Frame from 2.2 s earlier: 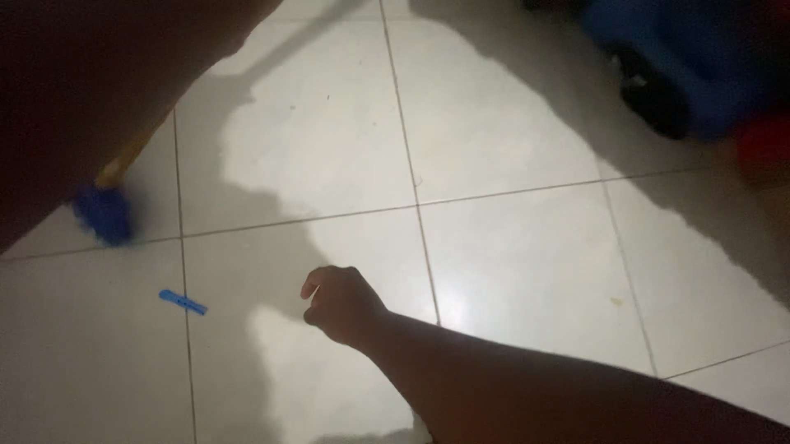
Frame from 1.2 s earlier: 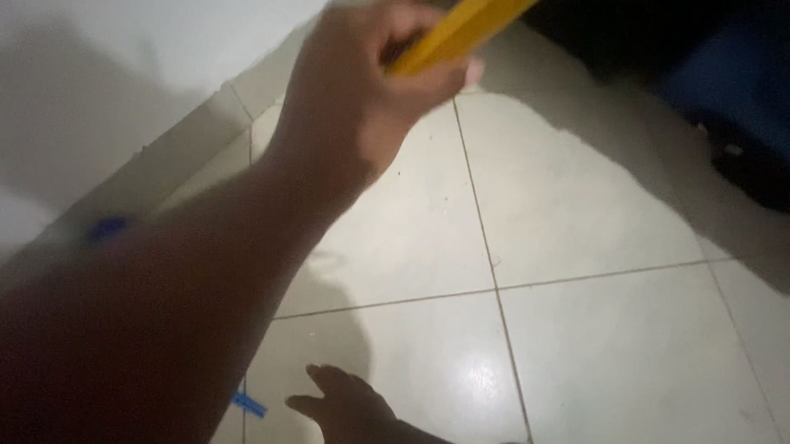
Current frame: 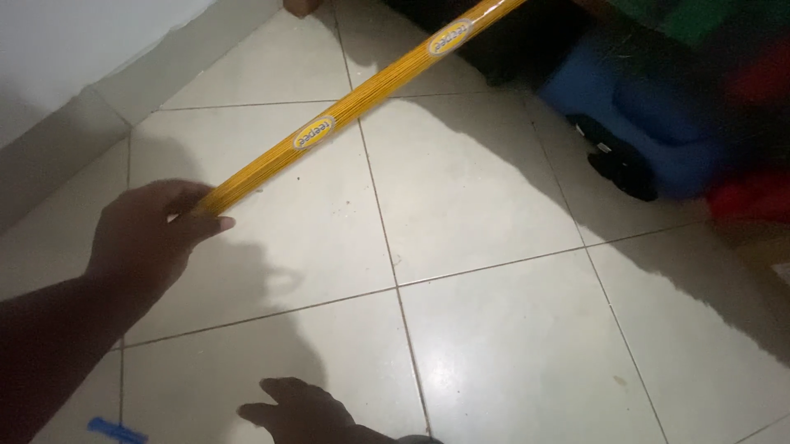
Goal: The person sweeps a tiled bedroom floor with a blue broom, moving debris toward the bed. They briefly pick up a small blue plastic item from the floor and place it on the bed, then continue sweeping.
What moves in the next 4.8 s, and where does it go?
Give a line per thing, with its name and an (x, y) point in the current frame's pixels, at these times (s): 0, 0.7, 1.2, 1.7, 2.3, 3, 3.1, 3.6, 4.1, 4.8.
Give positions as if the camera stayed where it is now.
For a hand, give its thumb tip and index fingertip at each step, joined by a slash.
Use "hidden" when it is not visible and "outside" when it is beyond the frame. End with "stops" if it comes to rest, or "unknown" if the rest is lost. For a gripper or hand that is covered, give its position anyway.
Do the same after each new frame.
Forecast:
blue broom with yellow handle: (253, 176) (310, 132) stops
small blue plastic clothespin: (117, 430) (117, 430) (117, 430) outside (169, 310) outside outside outside outside outside
left hand: (228, 223)/(210, 207) (162, 385)/(148, 358) outside outside (196, 340)/(202, 325) outside/(454, 38) outside/(507, 10) outside outside outside
right hand: outside/(245, 409) (285, 433)/(235, 398) outside outside (186, 321)/(196, 293) outside outside outside outside outside

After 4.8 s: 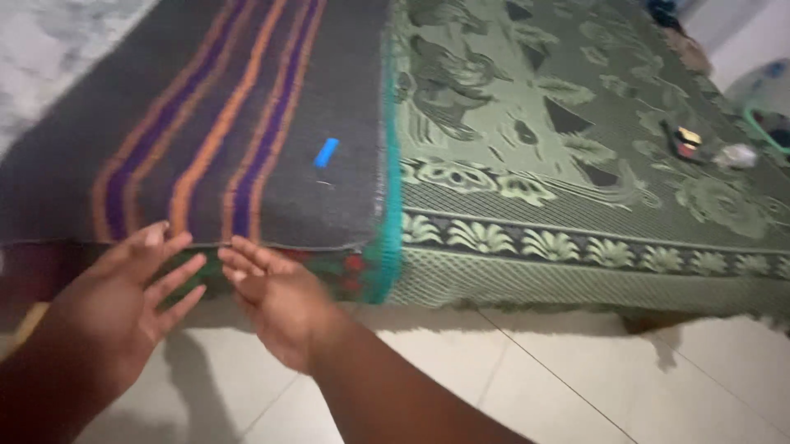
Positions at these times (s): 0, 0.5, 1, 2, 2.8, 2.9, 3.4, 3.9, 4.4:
blue broom with yellow handle: (30, 323) (30, 323) (45, 347) hidden hidden hidden hidden hidden hidden
left hand: (150, 251)/(159, 244) (32, 367)/(2, 331) (93, 344)/(81, 345) unknown
right hand: (241, 282)/(235, 248) (110, 346)/(140, 317) (96, 347)/(134, 331) unknown

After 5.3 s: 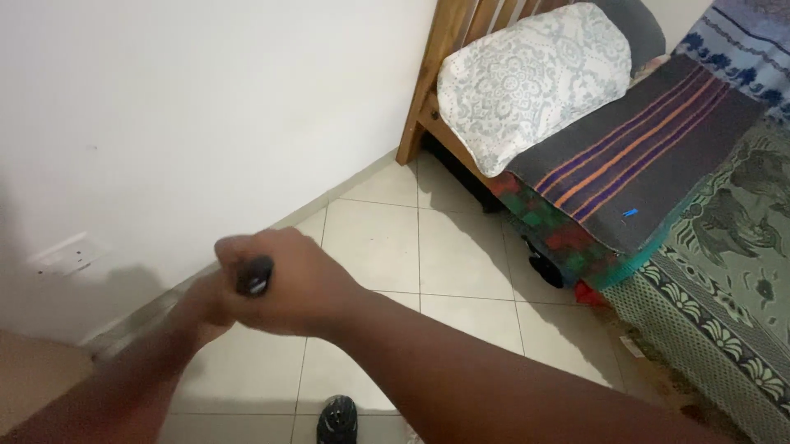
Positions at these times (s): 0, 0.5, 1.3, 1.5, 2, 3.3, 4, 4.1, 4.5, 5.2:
blue broom with yellow handle: (244, 281) (201, 288) (216, 306) (223, 315) (238, 326) (257, 277) (166, 372) (185, 370) (263, 407) (227, 369)
left hand: (264, 290)/(267, 288) (214, 316)/(210, 321) (229, 331)/(223, 321) (235, 335)/(229, 327) (256, 346)/(257, 327) (295, 299)/(285, 307) (181, 365)/(196, 349) (205, 389)/(204, 360) (285, 415)/(252, 363) (228, 359)/(224, 363)
right hand: (231, 298)/(247, 287) (163, 312)/(188, 300) (186, 339)/(211, 326) (190, 339)/(211, 332) (222, 360)/(241, 342) (238, 315)/(264, 291) (156, 405)/(138, 383) (181, 411)/(180, 391) (289, 393)/(306, 379) (201, 443)/(223, 423)

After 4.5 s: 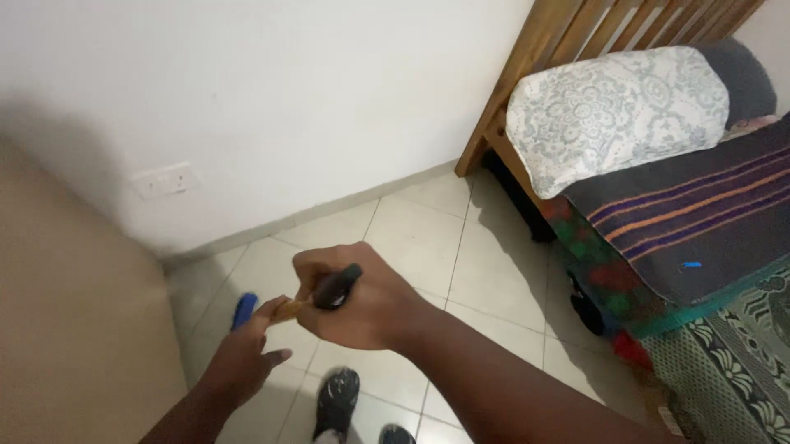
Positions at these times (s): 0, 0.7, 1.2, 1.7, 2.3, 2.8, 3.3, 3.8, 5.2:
blue broom with yellow handle: (284, 312) (262, 289) (285, 379) (259, 285) (302, 268) (362, 305) (335, 353) (247, 357) (336, 353)
left hand: (294, 355)/(282, 302) (264, 291)/(259, 294) (299, 378)/(303, 369) (262, 290)/(257, 290) (303, 277)/(301, 277) (350, 318)/(351, 320) (329, 346)/(327, 345) (273, 343)/(280, 325) (350, 346)/(350, 346)
right hand: (307, 311)/(324, 304) (231, 319)/(252, 309) (289, 428)/(295, 409) (220, 311)/(241, 311) (265, 306)/(289, 308) (304, 348)/(344, 349) (301, 382)/(327, 392) (212, 404)/(220, 385) (329, 410)/(341, 401)

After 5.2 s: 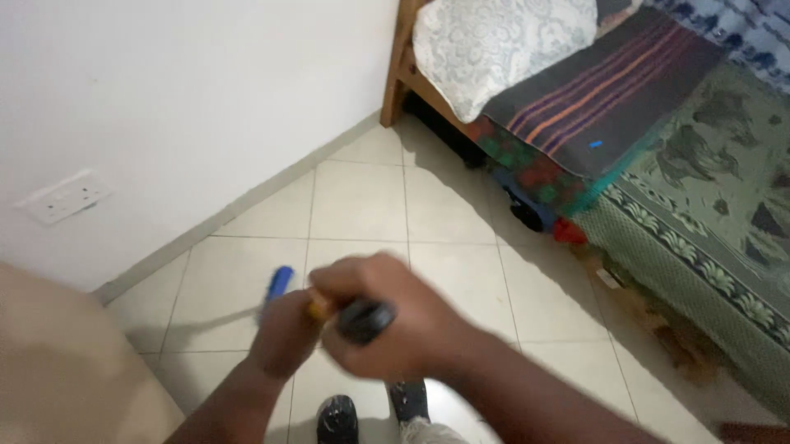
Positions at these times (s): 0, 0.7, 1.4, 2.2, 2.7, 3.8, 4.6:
blue broom with yellow handle: (317, 308) (378, 284) (453, 262) (545, 210) (497, 236) (562, 154) (584, 117)
left hand: (331, 309)/(331, 310) (369, 296)/(368, 300) (438, 281)/(434, 278) (494, 239)/(488, 244) (464, 251)/(451, 259) (525, 178)/(514, 182) (548, 148)/(543, 147)
right hand: (325, 333)/(334, 321) (397, 279)/(436, 280) (486, 257)/(507, 257) (610, 189)/(636, 188) (578, 219)/(578, 214) (633, 108)/(648, 100) (647, 77)/(660, 73)

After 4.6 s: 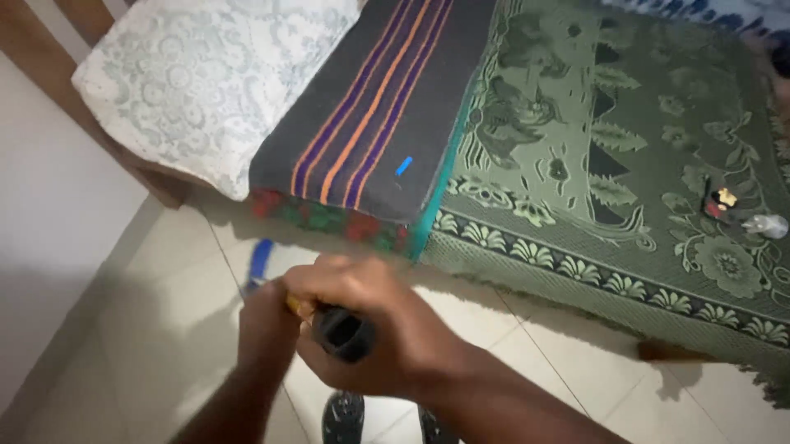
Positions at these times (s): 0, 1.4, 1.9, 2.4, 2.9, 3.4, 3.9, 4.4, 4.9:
blue broom with yellow handle: (298, 305) (466, 263) (473, 263) (433, 320) (357, 299) (310, 262) (378, 309) (326, 292) (215, 287)
left hand: (307, 297)/(304, 291) (435, 268)/(427, 267) (442, 283)/(440, 275) (399, 331)/(394, 330) (350, 305)/(340, 293) (325, 278)/(312, 265) (351, 271)/(335, 266) (300, 337)/(297, 346) (212, 305)/(192, 299)
right hand: (297, 330)/(312, 319) (531, 261)/(539, 261) (545, 268)/(531, 229) (503, 340)/(513, 342) (403, 315)/(413, 309) (371, 285)/(369, 267) (365, 256)/(364, 234) (368, 328)/(372, 327) (238, 316)/(243, 310)

